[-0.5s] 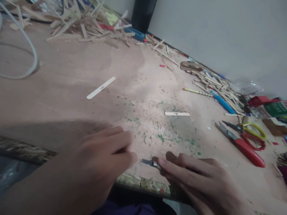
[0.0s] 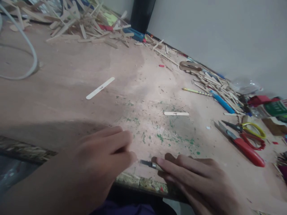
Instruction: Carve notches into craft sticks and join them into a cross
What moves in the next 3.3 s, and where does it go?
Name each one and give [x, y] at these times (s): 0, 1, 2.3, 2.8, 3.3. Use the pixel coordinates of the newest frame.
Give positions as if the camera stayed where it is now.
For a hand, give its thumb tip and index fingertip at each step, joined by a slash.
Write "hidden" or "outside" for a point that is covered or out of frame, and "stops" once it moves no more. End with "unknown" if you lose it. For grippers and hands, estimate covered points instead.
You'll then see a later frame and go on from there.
craft knife with pale handle: [156, 166] [171, 160] [205, 157] stops
notched wooden craft stick: hidden hidden hidden [174, 90] [162, 98]
left hand: [113, 160]/[118, 175] [117, 152]/[127, 169] unknown
right hand: [174, 174]/[154, 164] [185, 165]/[166, 153] [183, 118]/[184, 114] [175, 86]/[166, 94] [169, 95]/[164, 101]

